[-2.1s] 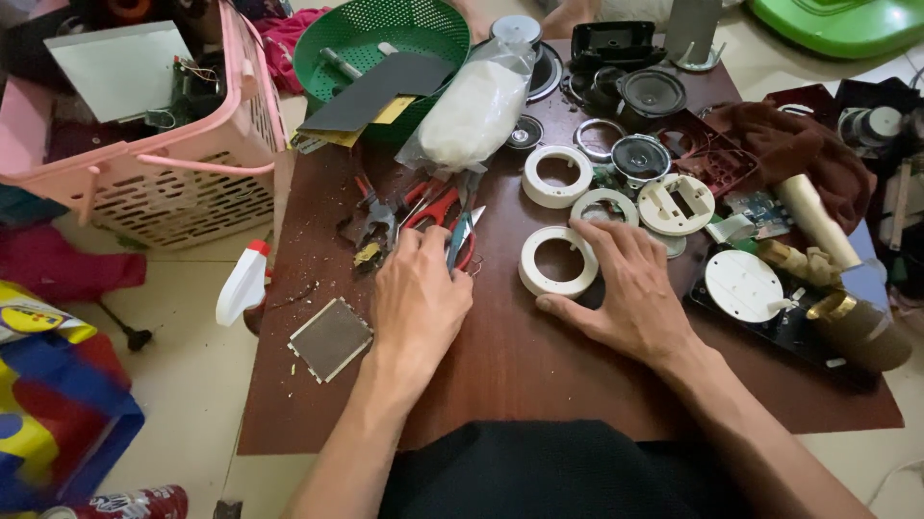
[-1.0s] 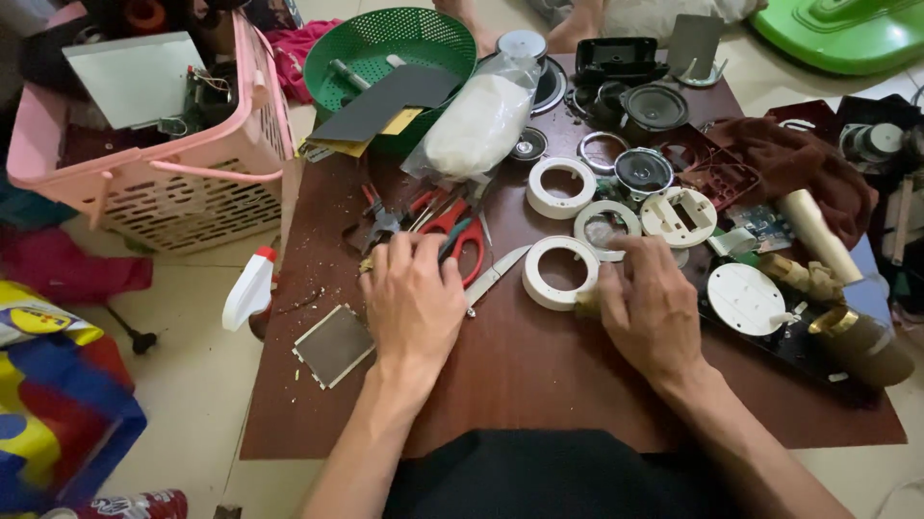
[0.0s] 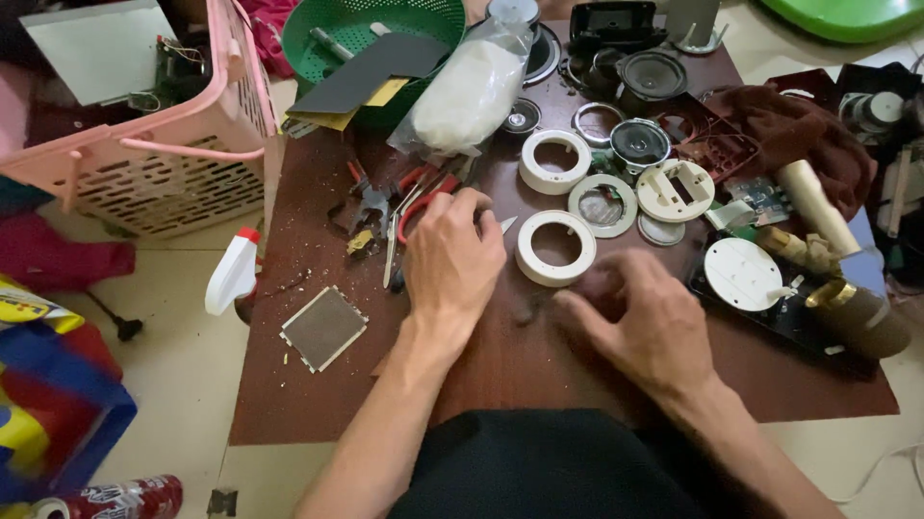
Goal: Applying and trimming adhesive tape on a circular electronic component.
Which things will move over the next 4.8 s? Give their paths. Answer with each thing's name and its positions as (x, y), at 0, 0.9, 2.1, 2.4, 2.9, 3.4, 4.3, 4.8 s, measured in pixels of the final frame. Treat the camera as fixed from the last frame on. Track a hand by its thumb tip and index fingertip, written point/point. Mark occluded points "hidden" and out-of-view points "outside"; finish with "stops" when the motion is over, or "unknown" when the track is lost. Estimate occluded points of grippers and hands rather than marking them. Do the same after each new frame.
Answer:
white plastic ring housing: (556, 248) (556, 248) (540, 230) (544, 243) (529, 250) stops
metal tweezers: hidden (489, 195) (534, 159) (534, 159) (537, 155) (539, 194) hidden hidden
knife with wooden handle: (446, 296) (446, 296) (452, 298) (450, 269) stops
small grey and yellow sandpaper piece: (531, 308) hidden (584, 259) stops
left hand: (488, 220)/(490, 213) (480, 222)/(485, 213) (564, 268)/(512, 194) (558, 279)/(535, 215) (536, 189)/(525, 163) (499, 196)/(500, 180) (443, 151)/(448, 160) (453, 147)/(457, 138)
right hand: (567, 290)/(594, 270) (484, 328)/(488, 302) (597, 246)/(603, 238) (594, 242)/(604, 228) (609, 229)/(622, 222) (609, 231)/(618, 217) (479, 115)/(502, 120) (481, 108)/(486, 141)

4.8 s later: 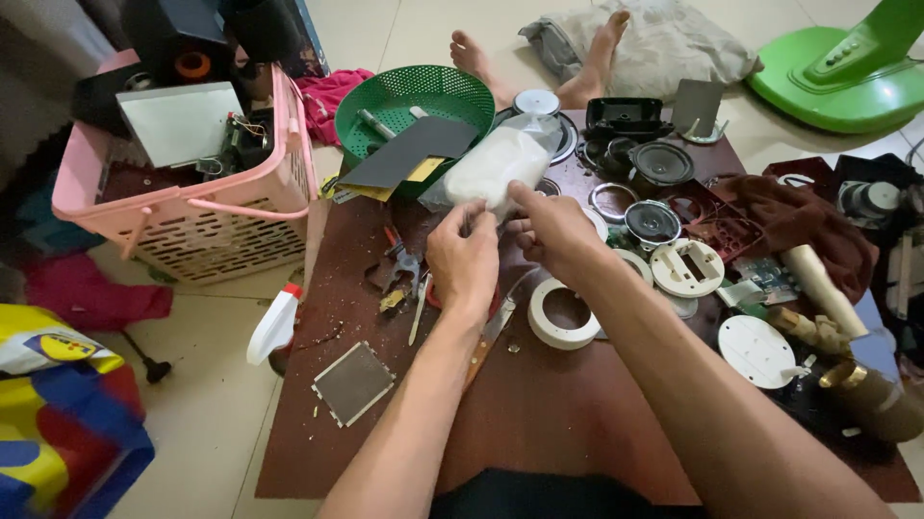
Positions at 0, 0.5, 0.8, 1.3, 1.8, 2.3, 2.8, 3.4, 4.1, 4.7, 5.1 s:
metal tweezers: hidden hidden hidden hidden hidden hidden (489, 388) (552, 347) (503, 301) (500, 300) (500, 293)
small cotton wad: hidden hidden hidden hidden (473, 244) hidden hidden hidden hidden (568, 300) (565, 301)
left hand: (488, 216)/(490, 206) (475, 217)/(480, 217) (495, 209)/(494, 246) (478, 219)/(489, 242) (471, 253)/(476, 276) (496, 273)/(487, 281) (503, 292)/(509, 279) (539, 342)/(555, 299) (531, 294)/(541, 298) (523, 294)/(542, 295) (521, 286)/(546, 294)
right hand: (513, 181)/(514, 209) (502, 192)/(494, 212) (500, 187)/(507, 219) (480, 184)/(482, 210) (499, 182)/(497, 213) (494, 316)/(476, 265) (552, 280)/(546, 298) (657, 294)/(643, 336) (603, 301)/(601, 306) (579, 299)/(567, 293) (571, 307)/(567, 297)

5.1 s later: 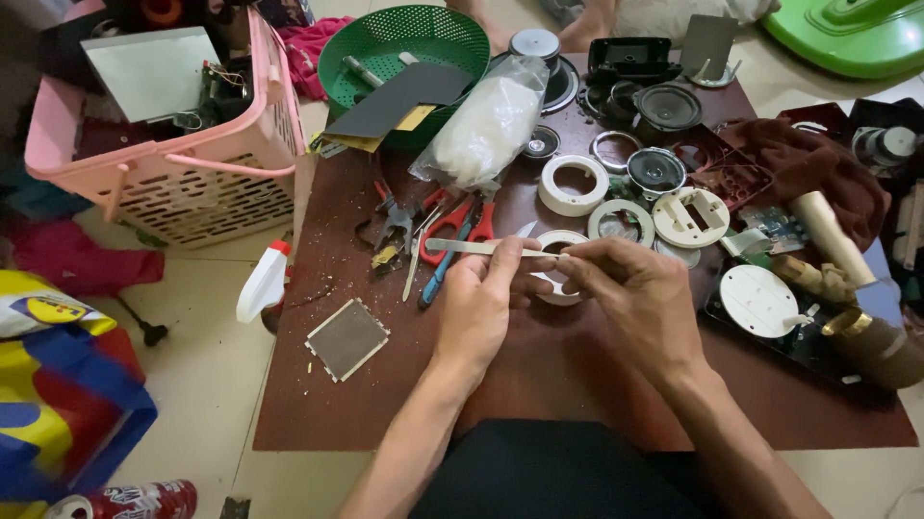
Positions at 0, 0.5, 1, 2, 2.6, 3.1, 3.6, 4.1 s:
metal tweezers: (492, 249) (500, 235) (527, 229) (511, 236) (544, 277) (489, 286) (366, 260) (335, 255)
small cotton wad: (560, 257) (572, 248) (584, 240) (572, 247) hidden hidden (327, 227) (294, 228)
spray bottle with white and red trigger head: (267, 291) (267, 291) (267, 291) (267, 291) (267, 291) (267, 291) (267, 291) (254, 278)
left hand: (515, 242)/(541, 250) (532, 231)/(520, 217) (565, 231)/(560, 227) (540, 233)/(538, 236) (539, 255)/(531, 259) (475, 259)/(478, 265) (249, 336)/(203, 272) (287, 281)/(280, 281)
right hand: (566, 262)/(562, 253) (560, 278)/(563, 276) (601, 239)/(590, 246) (588, 240)/(573, 252) (575, 234)/(549, 304) (489, 293)/(492, 314) (392, 286)/(392, 296) (353, 272)/(355, 276)

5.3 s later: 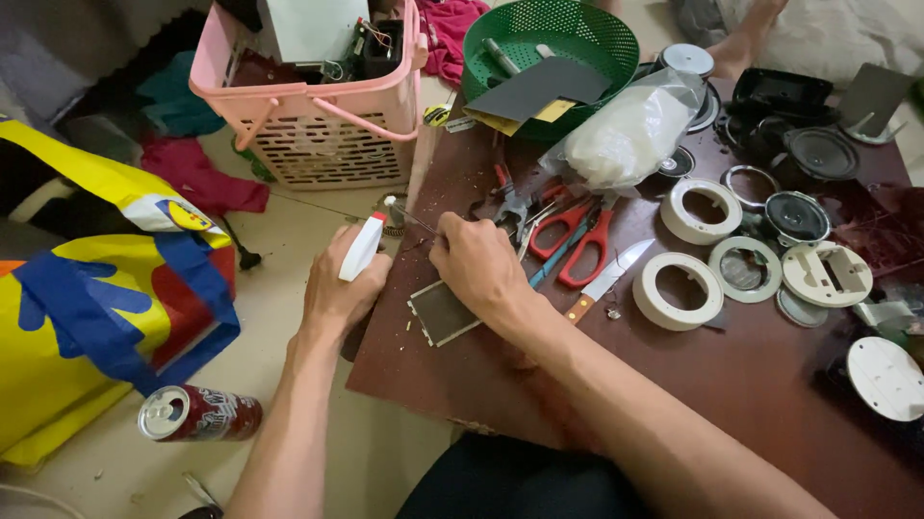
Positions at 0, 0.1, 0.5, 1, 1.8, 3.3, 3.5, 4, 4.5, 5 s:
metal tweezers: (424, 226) (423, 226) (422, 226) (421, 232) (424, 233) (725, 324) (687, 321) (700, 325) (714, 329) (723, 337)
small cotton wad: (390, 200) (388, 200) (385, 203) (385, 213) (389, 210) hidden hidden (749, 284) (756, 297) (741, 286)
spray bottle with white and red trigger head: (358, 262) (356, 262) (356, 262) (357, 265) (359, 263) (444, 279) stops
left hand: (380, 265)/(385, 250) (375, 266)/(378, 254) (376, 266)/(366, 234) (373, 267)/(368, 235) (376, 266)/(370, 235) (720, 331)/(753, 305) (709, 295)/(723, 292) (741, 307)/(744, 301) (755, 323)/(750, 320) (749, 328)/(762, 325)
right hand: (444, 241)/(452, 248) (443, 239)/(450, 246) (442, 242)/(450, 242) (445, 250)/(446, 246) (449, 248)/(453, 248) (731, 340)/(709, 345) (742, 333)/(736, 328) (690, 328)/(739, 291) (689, 333)/(735, 295) (695, 338)/(742, 295)

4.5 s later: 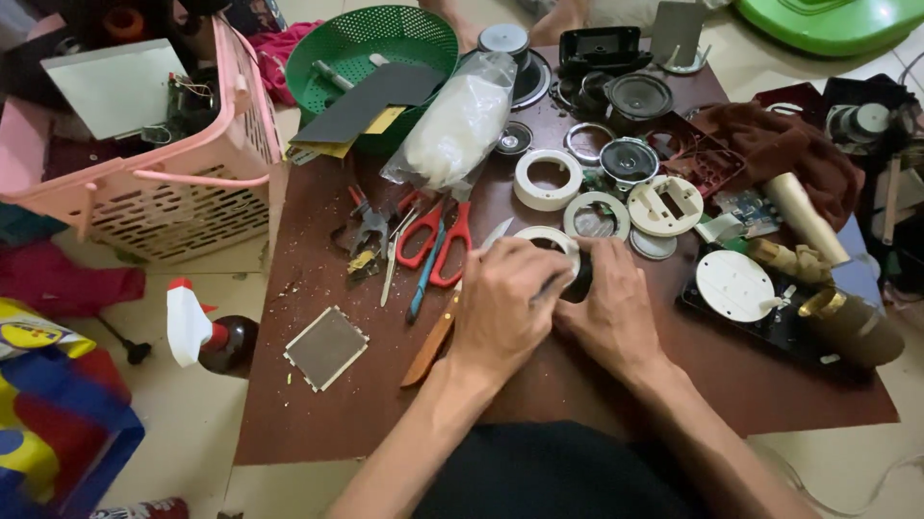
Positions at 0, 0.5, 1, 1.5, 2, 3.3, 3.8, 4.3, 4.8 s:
metal tweezers: (546, 288) (556, 293) (541, 328) (514, 274) hidden (522, 330) (486, 283) (521, 285) (503, 276)
small cotton wad: (570, 249) (556, 243) (543, 237) (530, 231) hidden hidden hidden (556, 263) (545, 262)
left hand: (574, 273)/(572, 272) (574, 278)/(582, 272) (564, 317)/(571, 311) (529, 263)/(537, 255) (562, 271)/(568, 270) (550, 319)/(556, 311) (505, 270)/(513, 264) (547, 276)/(550, 276) (529, 265)/(529, 265)

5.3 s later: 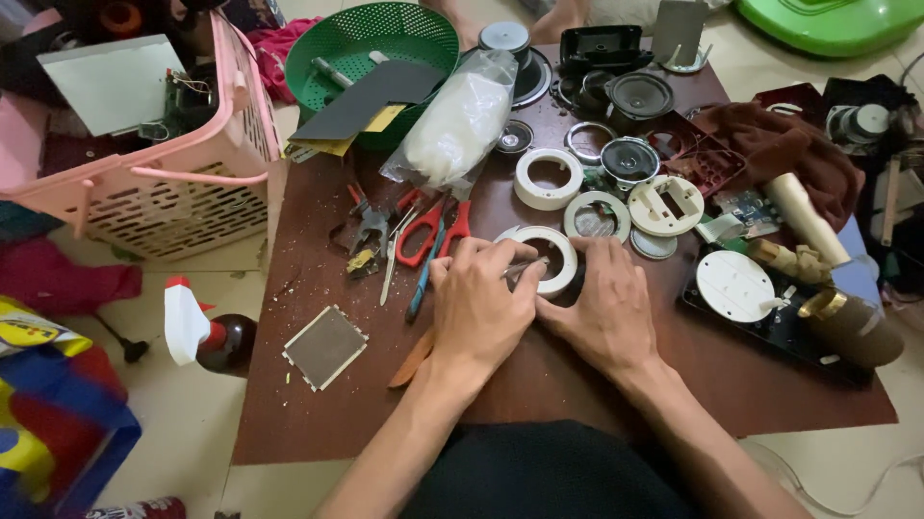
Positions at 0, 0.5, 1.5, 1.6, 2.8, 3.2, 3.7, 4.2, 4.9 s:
metal tweezers: (513, 271) (492, 258) (494, 274) (502, 272) (512, 266) (519, 287) (507, 277) (507, 277) (493, 264)
small cotton wad: (544, 261) (541, 240) hidden hidden hidden hidden hidden hidden hidden
left hand: (539, 269)/(535, 259) (523, 253)/(520, 249) (516, 265)/(510, 263) (521, 264)/(516, 261) (531, 265)/(524, 260) (527, 277)/(528, 277) (520, 263)/(520, 271) (520, 269)/(521, 268) (516, 269)/(508, 262)
right hand: (532, 299)/(572, 242) (529, 285)/(561, 231) (527, 285)/(582, 214) (527, 289)/(574, 222) (525, 291)/(569, 229) (528, 288)/(575, 226) (522, 299)/(563, 231) (518, 305)/(557, 234) (526, 303)/(565, 234)

